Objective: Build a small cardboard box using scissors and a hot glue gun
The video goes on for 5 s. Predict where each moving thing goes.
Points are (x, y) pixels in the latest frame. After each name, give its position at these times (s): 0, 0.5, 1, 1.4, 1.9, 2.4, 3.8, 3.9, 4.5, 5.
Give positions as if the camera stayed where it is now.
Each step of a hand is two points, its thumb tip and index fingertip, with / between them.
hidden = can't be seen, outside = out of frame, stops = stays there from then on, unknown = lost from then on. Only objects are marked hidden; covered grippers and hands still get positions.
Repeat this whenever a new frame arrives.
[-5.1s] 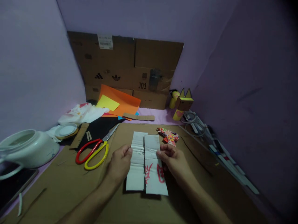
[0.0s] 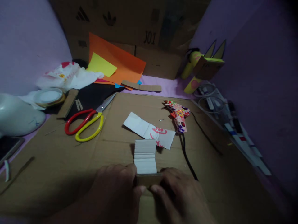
plain white and brown cardboard strip: (146, 165) (151, 166) (152, 161) (157, 167) (109, 126) (119, 141) (138, 148) (139, 142) (138, 138) (147, 147)
cardboard strip with red print: (149, 131) (149, 131) (149, 131) (149, 131) (149, 132) (152, 149) (145, 166) (149, 162) (137, 159) (152, 166)
right hand: (158, 185)/(157, 187) (159, 188)/(156, 186) (158, 176)/(163, 183) (178, 185)/(168, 190) (158, 141)/(149, 125) (146, 140)/(145, 135) (164, 153)/(141, 125) (162, 148)/(147, 121) (137, 179)/(153, 115) (134, 183)/(156, 114)

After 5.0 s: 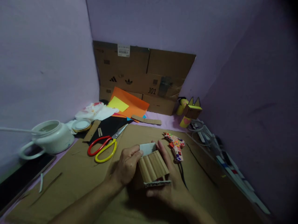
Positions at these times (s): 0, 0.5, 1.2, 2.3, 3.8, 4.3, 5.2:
plain white and brown cardboard strip: (152, 167) (152, 165) (153, 160) (154, 165) (156, 158) (155, 164) (156, 158)
cardboard strip with red print: (156, 181) (155, 180) (155, 174) (154, 181) (157, 165) (153, 178) (156, 170)
left hand: (143, 150)/(142, 161) (143, 148)/(147, 160) (142, 154)/(143, 139) (161, 185)/(153, 151) (152, 147)/(158, 152) (148, 162)/(155, 148) (149, 152)/(153, 145)
right hand: (143, 194)/(158, 143) (144, 186)/(156, 145) (144, 176)/(155, 144) (145, 175)/(153, 151) (156, 158)/(153, 148) (141, 187)/(167, 145) (153, 172)/(156, 145)

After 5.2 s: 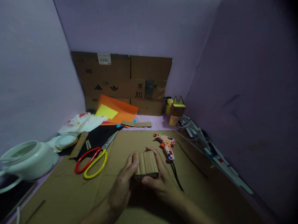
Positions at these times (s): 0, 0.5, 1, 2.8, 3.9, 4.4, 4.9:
plain white and brown cardboard strip: (146, 163) (139, 163) (139, 161) (141, 160) hidden hidden (144, 175)
cardboard strip with red print: (147, 176) (138, 174) (136, 171) (142, 173) hidden hidden hidden
right hand: (142, 180)/(146, 150) (139, 184)/(144, 145) (144, 189)/(142, 144) (144, 172)/(145, 146) unknown

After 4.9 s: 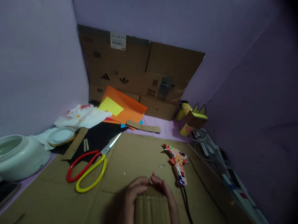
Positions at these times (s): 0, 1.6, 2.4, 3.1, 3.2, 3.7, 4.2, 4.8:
plain white and brown cardboard strip: (152, 210) (155, 184) (154, 188) (167, 173) (165, 171) (155, 177) (158, 163) (158, 163)
cardboard strip with red print: hidden (163, 190) (167, 193) (160, 183) (158, 185) (139, 197) (148, 216) outside
left hand: (146, 202)/(147, 179) (157, 192)/(146, 163) (144, 209)/(160, 172) (151, 196)/(156, 178) (149, 201)/(157, 194) (140, 188)/(142, 188) (147, 198)/(148, 194) (144, 210)/(149, 200)

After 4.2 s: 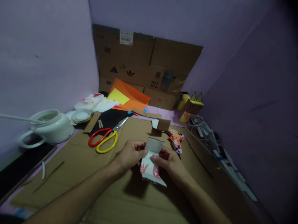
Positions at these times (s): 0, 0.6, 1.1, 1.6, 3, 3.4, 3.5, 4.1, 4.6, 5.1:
cardboard strip with red print: (151, 162) (153, 169) (155, 167) (158, 169) (152, 174) (155, 179) (156, 174) (156, 172) (154, 168) (150, 160)
left hand: (150, 153)/(151, 152) (148, 160)/(152, 155) (147, 157)/(150, 152) (143, 149)/(149, 149) (152, 155)/(150, 158) (151, 155)/(148, 160) (152, 153)/(148, 158) (151, 150)/(145, 154) (149, 147)/(151, 150) (148, 147)/(148, 146)
right hand: (151, 156)/(149, 149) (149, 155)/(152, 153) (155, 155)/(154, 150) (157, 156)/(155, 148) (151, 154)/(151, 163) (151, 153)/(151, 162) (153, 151)/(154, 161) (156, 148)/(157, 159) (154, 153)/(153, 148) (152, 154)/(149, 156)

